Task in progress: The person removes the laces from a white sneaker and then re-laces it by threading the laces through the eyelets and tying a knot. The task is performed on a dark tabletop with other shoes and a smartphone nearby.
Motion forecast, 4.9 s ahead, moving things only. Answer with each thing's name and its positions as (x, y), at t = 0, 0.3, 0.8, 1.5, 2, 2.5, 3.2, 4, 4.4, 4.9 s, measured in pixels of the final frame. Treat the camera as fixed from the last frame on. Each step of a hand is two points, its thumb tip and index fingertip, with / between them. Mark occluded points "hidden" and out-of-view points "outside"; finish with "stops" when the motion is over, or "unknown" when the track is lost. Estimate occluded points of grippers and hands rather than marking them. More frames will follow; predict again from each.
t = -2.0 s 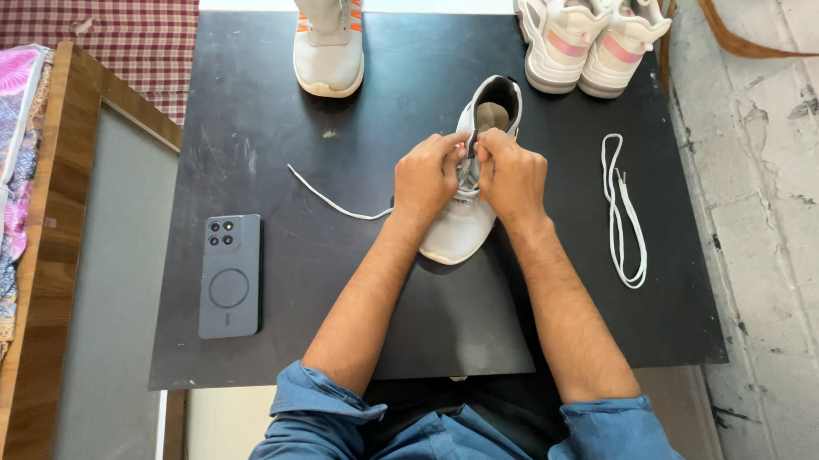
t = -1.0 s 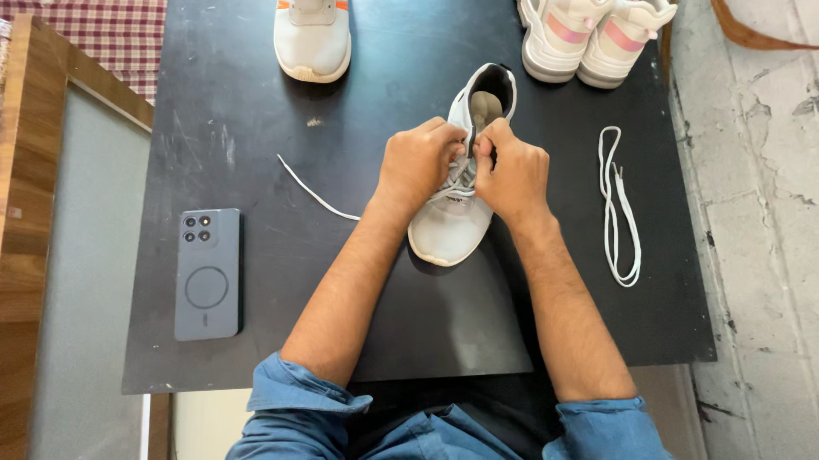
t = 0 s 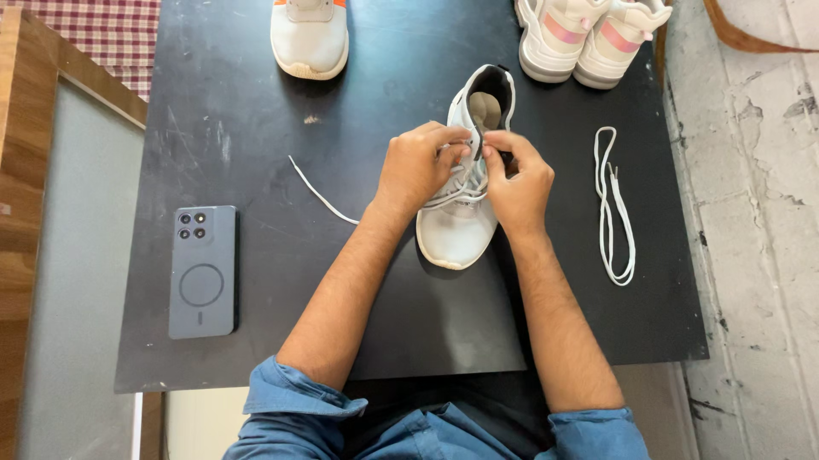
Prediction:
left hand: (466, 148)/(466, 134) (473, 153)/(471, 140) (471, 153)/(468, 143) (478, 148)/(477, 141) (476, 152)/(471, 143) (465, 149)/(462, 147) (468, 147)/(465, 145) (455, 141)/(450, 140) (458, 148)/(456, 146) (428, 134)/(423, 133)
right hand: (486, 144)/(489, 133) (481, 151)/(495, 129) (485, 148)/(505, 134) (486, 152)/(503, 143) (489, 148)/(505, 147) (487, 148)/(487, 138) (486, 147)/(485, 149) (477, 147)/(480, 143) (470, 153)/(467, 130) (479, 154)/(477, 141)

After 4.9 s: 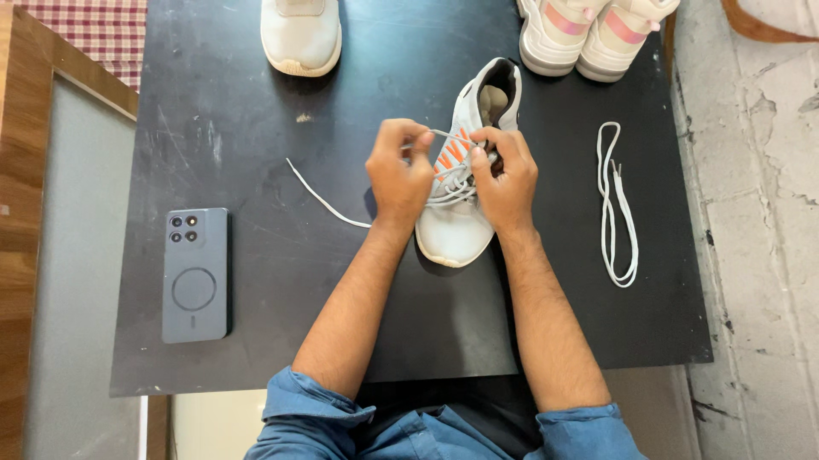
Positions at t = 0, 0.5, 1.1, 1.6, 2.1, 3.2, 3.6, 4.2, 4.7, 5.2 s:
light grey sneaker lace: (458, 180) (458, 178) (469, 177) (461, 176) (461, 175) (461, 167) (459, 167) (452, 169) (465, 167) (466, 166)
left hand: (426, 131)/(421, 130) (292, 115)/(290, 115) (463, 146)/(472, 129) (424, 123)/(431, 116) (415, 130)/(416, 131) (424, 167)/(420, 165) (449, 164)/(444, 160) (419, 158)/(426, 150) (469, 174)/(466, 162) (480, 173)/(465, 166)
right hand: (478, 150)/(475, 137) (485, 148)/(477, 136) (496, 144)/(487, 124) (500, 143)/(489, 127) (498, 142)/(488, 132) (491, 152)/(479, 149) (469, 168)/(470, 162) (464, 169)/(463, 162) (489, 167)/(478, 172) (478, 169)/(476, 169)

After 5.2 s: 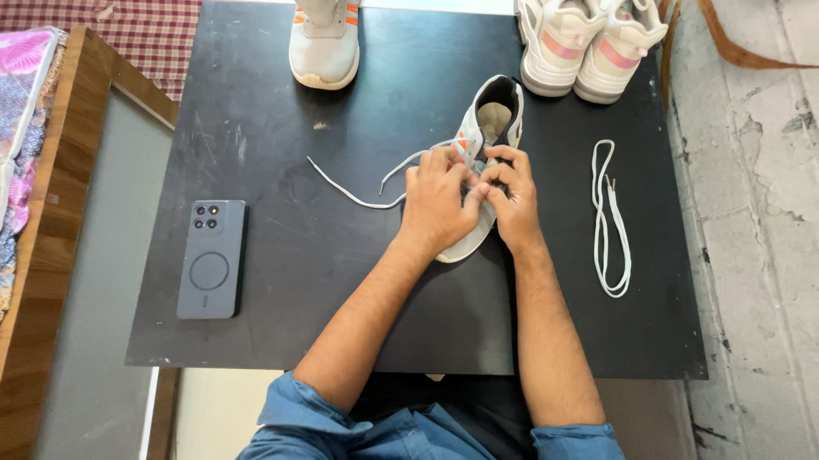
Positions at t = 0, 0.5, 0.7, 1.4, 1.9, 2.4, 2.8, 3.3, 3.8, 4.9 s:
white sneaker with orange stripes: (476, 175) (471, 183) (471, 184) stops
left hand: (485, 190)/(471, 183) (447, 183)/(439, 184) (441, 179)/(430, 184) (438, 165)/(454, 157) (487, 155)/(500, 145) (496, 148)/(487, 101) (464, 145)/(475, 118) (462, 182)/(450, 162) (460, 181)/(457, 166) (325, 140)/(332, 134)
right hand: (484, 187)/(482, 187) (493, 192)/(487, 196) (494, 191)/(489, 196) (499, 194)/(488, 194) (473, 193)/(476, 168) (444, 217)/(466, 182) (475, 175)/(481, 169) (481, 170)/(484, 164) (471, 171)/(475, 166) (474, 173)/(485, 156)

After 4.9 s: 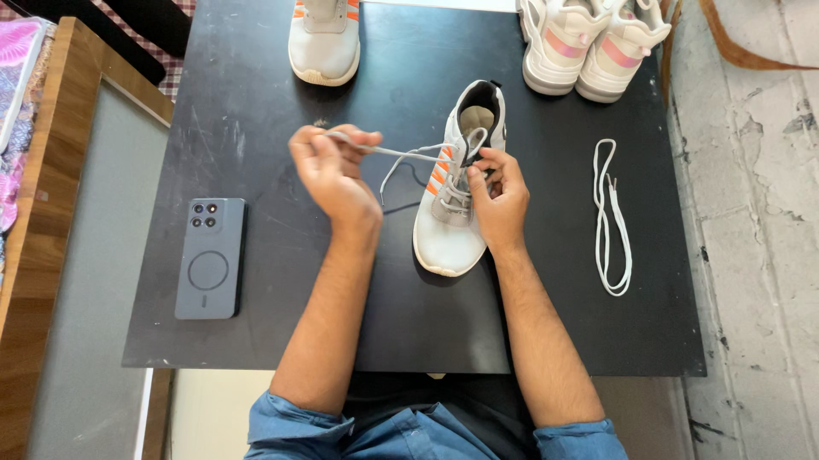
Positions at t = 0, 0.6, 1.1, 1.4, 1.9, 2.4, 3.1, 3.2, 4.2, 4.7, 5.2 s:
light grey sneaker lace: (454, 183) (454, 186) (458, 189) (453, 184) (474, 176) (478, 180) stops
left hand: (316, 134)/(323, 128) (372, 115)/(373, 116) (443, 169)/(435, 165) (394, 151)/(386, 162) (464, 171)/(480, 156) (450, 139)/(449, 132) (472, 178)/(466, 177) (471, 180)/(464, 184) (466, 186)/(464, 178) (473, 177)/(463, 177) (473, 173)/(465, 176)
right hand: (470, 169)/(482, 151) (479, 170)/(484, 155) (479, 170)/(483, 158) (480, 170)/(484, 158) (490, 183)/(484, 165) (484, 178)/(486, 169) (487, 181)/(491, 166) (486, 180)/(492, 166) (486, 175)/(491, 161) (484, 178)/(497, 151) (482, 172)/(488, 164)

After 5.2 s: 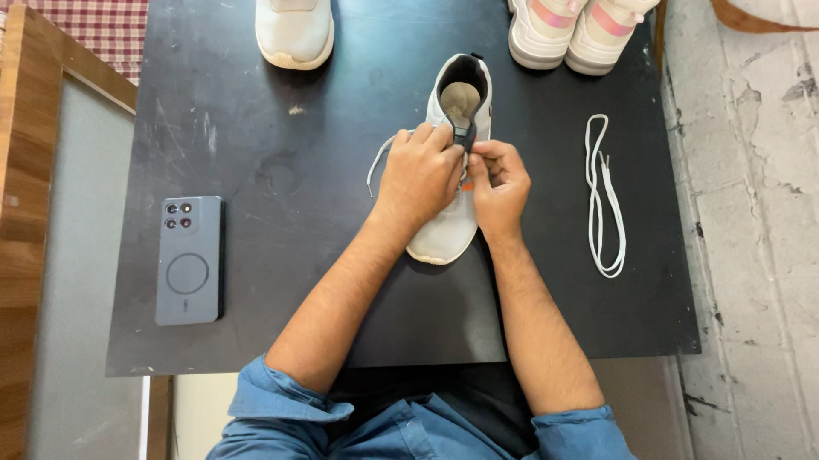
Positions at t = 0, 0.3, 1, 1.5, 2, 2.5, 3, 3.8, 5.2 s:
light grey sneaker lace: (463, 170) (458, 164) (457, 168) (457, 166) (453, 171) (459, 168) (461, 167) (460, 167) (448, 155)
left hand: (461, 159)/(453, 163) (463, 176)/(436, 122) (457, 198)/(433, 130) (457, 195)/(428, 131) (428, 152)/(417, 128) (400, 146)/(402, 145) (390, 143)/(395, 147) (375, 139)/(378, 140) (436, 169)/(424, 142)
right hand: (471, 157)/(476, 148) (501, 149)/(513, 146) (518, 161)/(520, 137) (546, 142)/(544, 138) (483, 158)/(487, 157) (515, 146)/(518, 155) (528, 143)/(531, 156) (544, 142)/(542, 155) (481, 148)/(482, 158)

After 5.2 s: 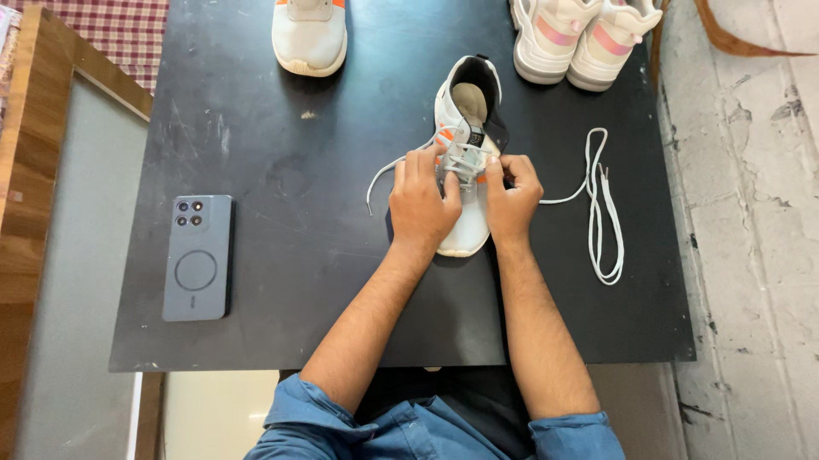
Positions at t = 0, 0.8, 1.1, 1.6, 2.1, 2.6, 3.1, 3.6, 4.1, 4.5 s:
folded white shoelace: (603, 208) (610, 212) (600, 213) (609, 213) (610, 211) (610, 226) stops
left hand: (451, 176)/(441, 150) (491, 162)/(477, 146) (476, 161)/(467, 135) (471, 157)/(463, 122) (471, 157)/(466, 124) (455, 154)/(452, 120) (420, 118)/(414, 122) (376, 91)/(393, 111) (420, 100)/(430, 86) (422, 96)/(417, 69)
right hand: (494, 157)/(494, 167) (565, 173)/(585, 160) (574, 176)/(584, 164) (598, 163)/(606, 162) (606, 162)/(613, 147) (507, 158)/(512, 155) (606, 146)/(582, 170) (738, 141)/(694, 161) (669, 148)/(656, 121) (633, 134)/(645, 109)

